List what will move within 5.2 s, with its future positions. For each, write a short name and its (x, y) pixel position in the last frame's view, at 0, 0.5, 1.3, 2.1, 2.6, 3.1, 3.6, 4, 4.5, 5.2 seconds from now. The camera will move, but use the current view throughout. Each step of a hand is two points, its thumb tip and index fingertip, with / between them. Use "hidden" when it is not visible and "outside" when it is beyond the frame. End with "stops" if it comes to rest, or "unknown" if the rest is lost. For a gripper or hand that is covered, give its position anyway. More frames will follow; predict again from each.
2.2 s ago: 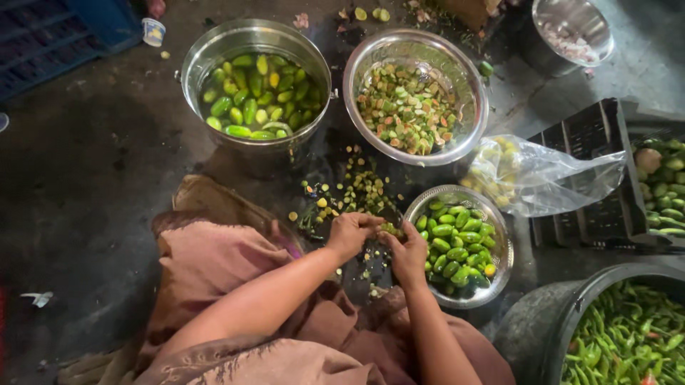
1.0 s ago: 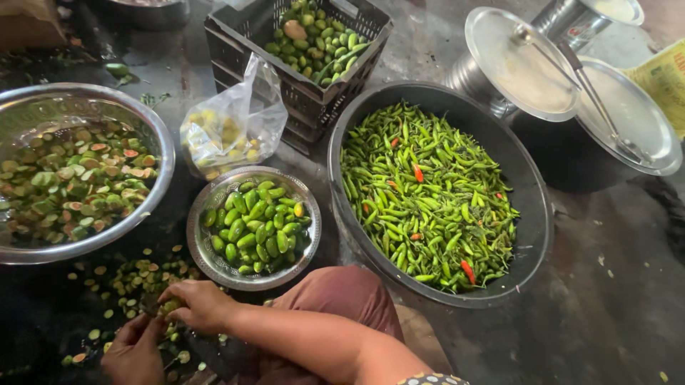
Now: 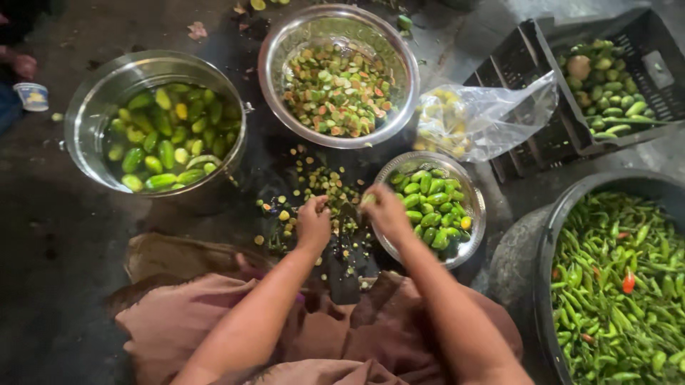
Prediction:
small green ivy gourd: hidden hidden hidden (340, 221) (353, 210) (340, 208) (336, 218) (337, 221) (342, 222) (335, 209)
left hand: (329, 207)/(327, 194) (332, 205)/(327, 190) (332, 223)/(345, 235) (345, 234)/(341, 215) (341, 220)/(346, 205) (336, 215)/(333, 200) (335, 227)/(338, 209) (336, 228)/(339, 211) (340, 229)/(340, 213) (330, 214)/(329, 202)
right hand: (361, 202)/(364, 191) (411, 202)/(398, 187) (345, 259)/(342, 237) (354, 225)/(352, 217) (357, 220)/(360, 221) (349, 218)/(352, 211) (351, 227)/(355, 212) (351, 233)/(351, 208) (352, 230)/(358, 212) (340, 217)/(341, 209)

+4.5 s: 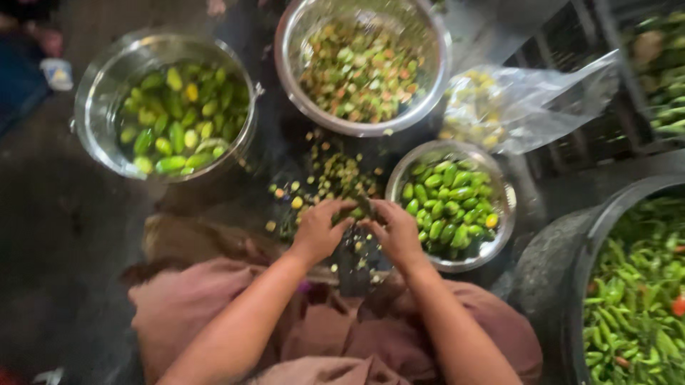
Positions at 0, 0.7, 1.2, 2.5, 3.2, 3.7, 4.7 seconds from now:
small green ivy gourd: (354, 213) (349, 198) (344, 201) (348, 209) (357, 208) (351, 205) (356, 208)
left hand: (351, 220)/(353, 204) (344, 203)/(343, 190) (341, 209)/(343, 193) (347, 214)/(347, 201) stops
right hand: (364, 222)/(372, 203) (354, 206)/(355, 198) (352, 209)/(358, 196) (359, 215)/(364, 204) stops

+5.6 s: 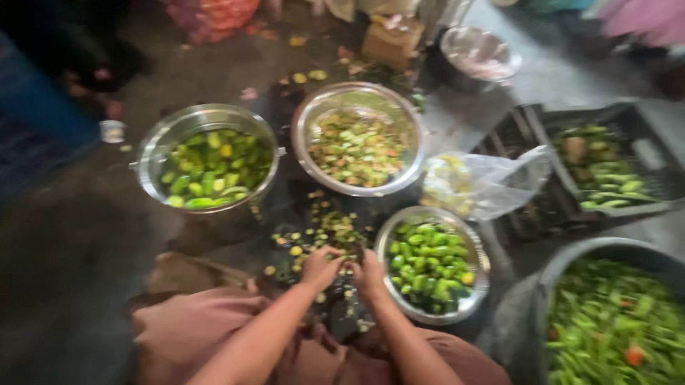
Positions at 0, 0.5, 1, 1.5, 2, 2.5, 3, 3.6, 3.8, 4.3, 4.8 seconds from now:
small green ivy gourd: (348, 258) (351, 260) (352, 268) (350, 261) (337, 270) (347, 263) (349, 264) (352, 263) (353, 263) (350, 262) (354, 267)
left hand: (343, 257)/(340, 251) (345, 262)/(345, 252) (344, 269)/(342, 262) (345, 263)/(343, 258) (329, 268)/(328, 267) (342, 264)/(342, 257) (343, 266)/(343, 259) (347, 265)/(345, 260) (348, 264)/(346, 259) (348, 260)/(347, 258) (347, 267)/(344, 264)

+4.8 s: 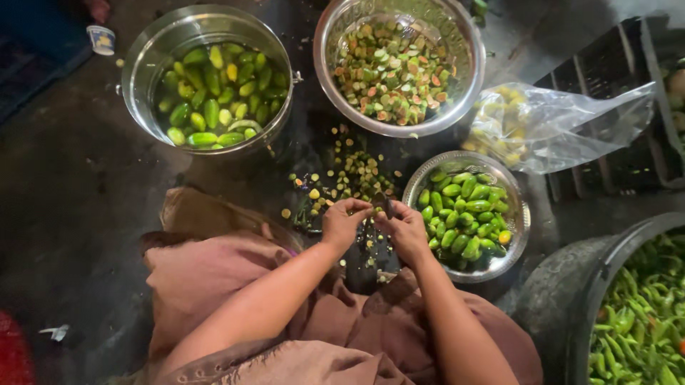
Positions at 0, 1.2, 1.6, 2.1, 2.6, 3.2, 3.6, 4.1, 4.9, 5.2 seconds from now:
small green ivy gourd: hidden (366, 225) (377, 222) (369, 213) (371, 210) (373, 212) (369, 203) (374, 209) (379, 213) (372, 203)
left hand: (370, 210)/(367, 206) (370, 239)/(366, 210) (361, 234)/(379, 211) (364, 221)/(370, 200) (361, 217)/(369, 197) (359, 215)/(370, 199) (354, 208)/(364, 193) (362, 213)/(369, 198) (365, 214)/(373, 199) (359, 204)/(365, 192)
right hand: (378, 214)/(376, 208) (380, 221)/(380, 218) (378, 230)/(382, 216) (390, 213)/(393, 213) (375, 216)/(382, 209) (374, 221)/(378, 207) (367, 213)/(376, 207) (372, 219)/(376, 207) (376, 220)/(376, 208) (367, 213)/(377, 204)

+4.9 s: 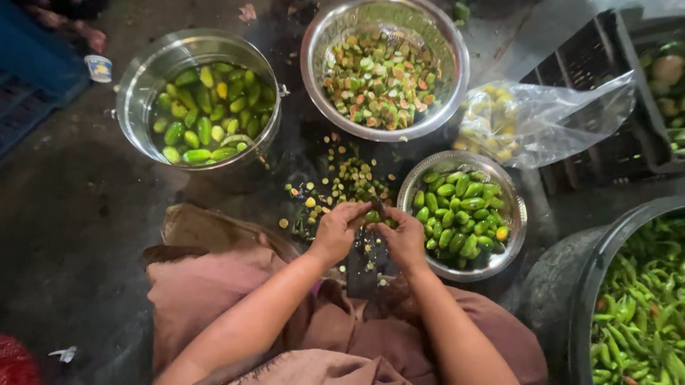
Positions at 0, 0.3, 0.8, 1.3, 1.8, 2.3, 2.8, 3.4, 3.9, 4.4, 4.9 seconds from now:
left hand: (361, 219)/(367, 203) (356, 210)/(361, 198) (358, 219)/(362, 205) (354, 214)/(359, 202) (360, 216)/(362, 201) (369, 217)/(370, 203) (368, 205)/(369, 194) (366, 215)/(365, 203) (365, 218)/(367, 204) (362, 210)/(365, 197) (365, 217)/(366, 204)

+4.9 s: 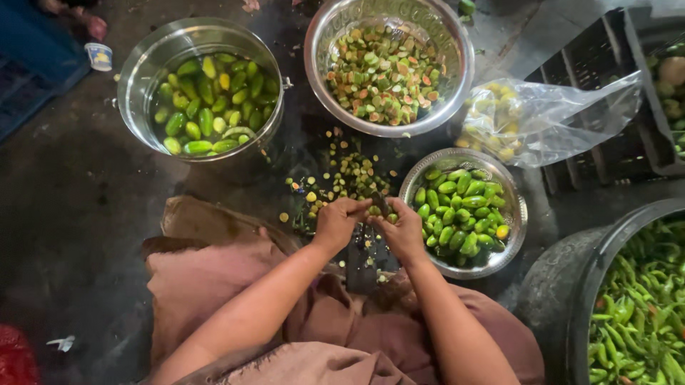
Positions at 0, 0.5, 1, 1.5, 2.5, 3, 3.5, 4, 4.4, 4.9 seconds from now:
steel bowl of sliced gourds: (389, 62) (389, 62) (389, 62) (389, 62) (389, 62) (389, 62) (389, 62) (389, 62) (388, 60) (391, 92)
small green ivy gourd: (377, 212) (377, 210) (370, 203) (379, 211) (382, 208) (379, 208) (394, 199) hidden hidden hidden
left hand: (366, 212)/(367, 200) (365, 212)/(367, 200) (364, 205)/(364, 195) (368, 212)/(369, 201) (369, 208)/(371, 198) (367, 207)/(369, 201) (367, 204)/(365, 201) (386, 267)/(408, 256) (373, 271)/(404, 255) (324, 181)/(332, 167)
right hand: (371, 217)/(377, 204) (370, 218)/(375, 205) (369, 211)/(376, 197) (372, 218)/(376, 205) (375, 215)/(378, 202) (376, 214)/(378, 200) (381, 203)/(382, 192) (402, 113)/(408, 87) (400, 138)/(395, 129) (376, 152)/(381, 113)

